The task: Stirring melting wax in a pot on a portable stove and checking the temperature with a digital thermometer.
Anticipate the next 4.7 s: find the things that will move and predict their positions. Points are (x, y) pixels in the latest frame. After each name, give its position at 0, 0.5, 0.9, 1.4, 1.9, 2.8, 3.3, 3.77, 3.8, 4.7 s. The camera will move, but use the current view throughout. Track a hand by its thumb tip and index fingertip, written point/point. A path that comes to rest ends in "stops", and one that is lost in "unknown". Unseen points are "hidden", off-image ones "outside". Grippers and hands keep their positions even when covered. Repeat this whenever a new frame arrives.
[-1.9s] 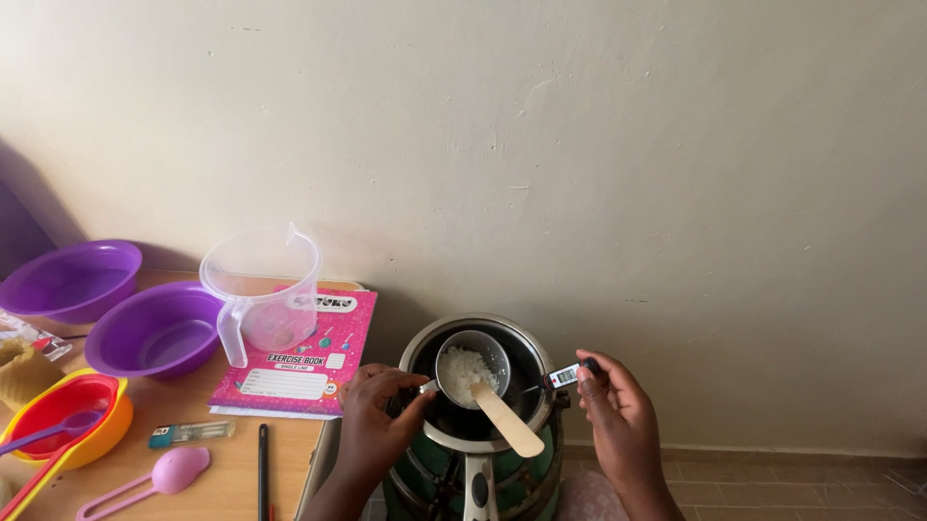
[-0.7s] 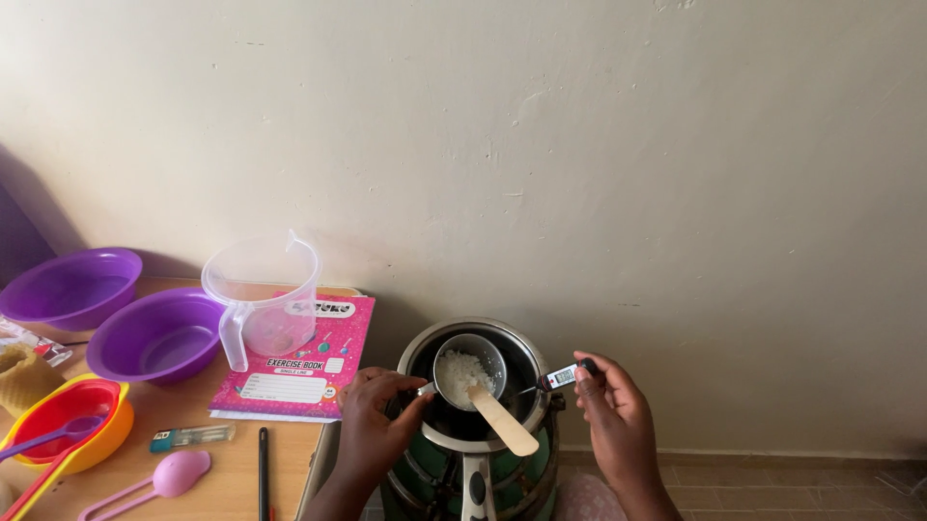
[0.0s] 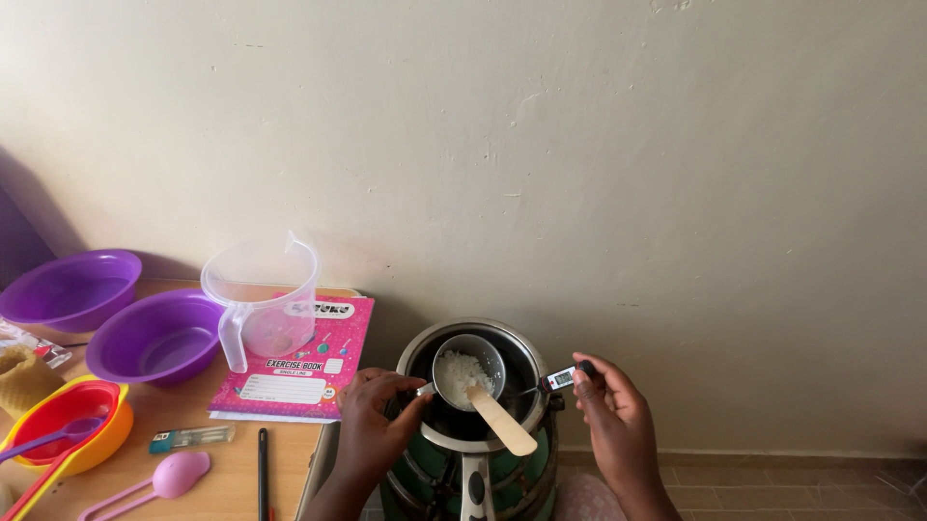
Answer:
digital probe thermometer: (558, 379) (556, 380) (556, 379) (557, 380) (557, 380) (560, 381) (570, 385) (594, 380) (594, 380) (555, 375)
right hand: (579, 377)/(573, 358) (577, 377)/(571, 358) (577, 377)/(570, 358) (579, 377)/(573, 359) (580, 378)/(574, 359) (585, 380)/(580, 360) (602, 384)/(594, 364) (633, 379)/(623, 357) (634, 379)/(624, 357) (579, 368)/(570, 347)

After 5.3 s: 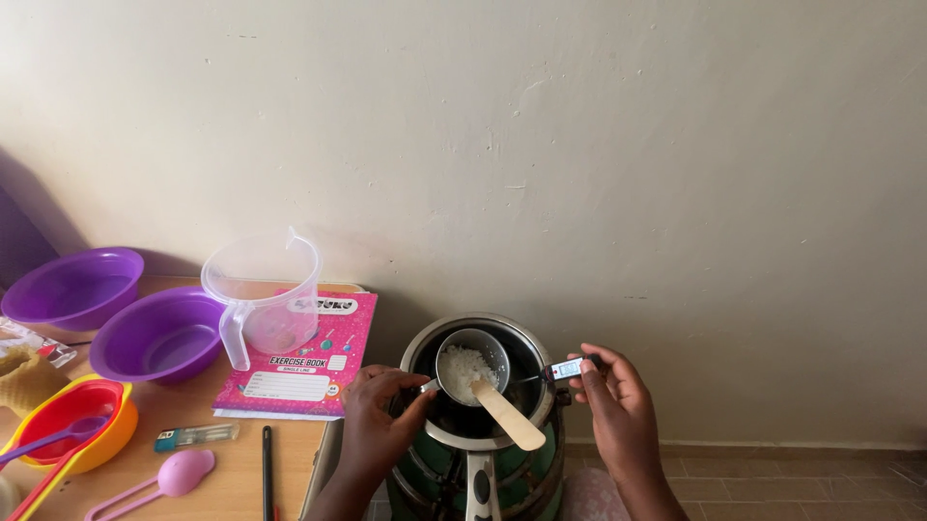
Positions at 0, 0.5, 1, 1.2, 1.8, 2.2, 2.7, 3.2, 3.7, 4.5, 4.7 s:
digital probe thermometer: (562, 370) (588, 370) (632, 363) (627, 368) (623, 371) (633, 374) (588, 375) (566, 381) stops
right hand: (590, 366)/(582, 348) (627, 375)/(623, 346) (694, 381)/(680, 359) (688, 387)/(673, 364) (682, 386)/(669, 365) (695, 390)/(684, 364) (614, 377)/(613, 345) (593, 378)/(587, 352) stops

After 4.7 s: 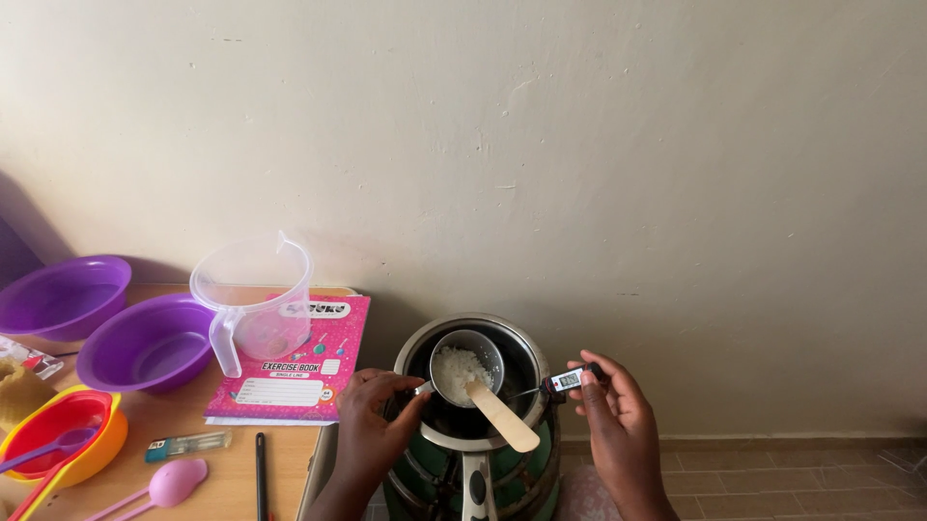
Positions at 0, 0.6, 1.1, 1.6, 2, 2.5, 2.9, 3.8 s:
right hand: (588, 378)/(581, 354) (581, 381)/(577, 357) (579, 383)/(574, 357) (581, 383)/(575, 356) (567, 389)/(568, 360) (573, 388)/(570, 362) stops

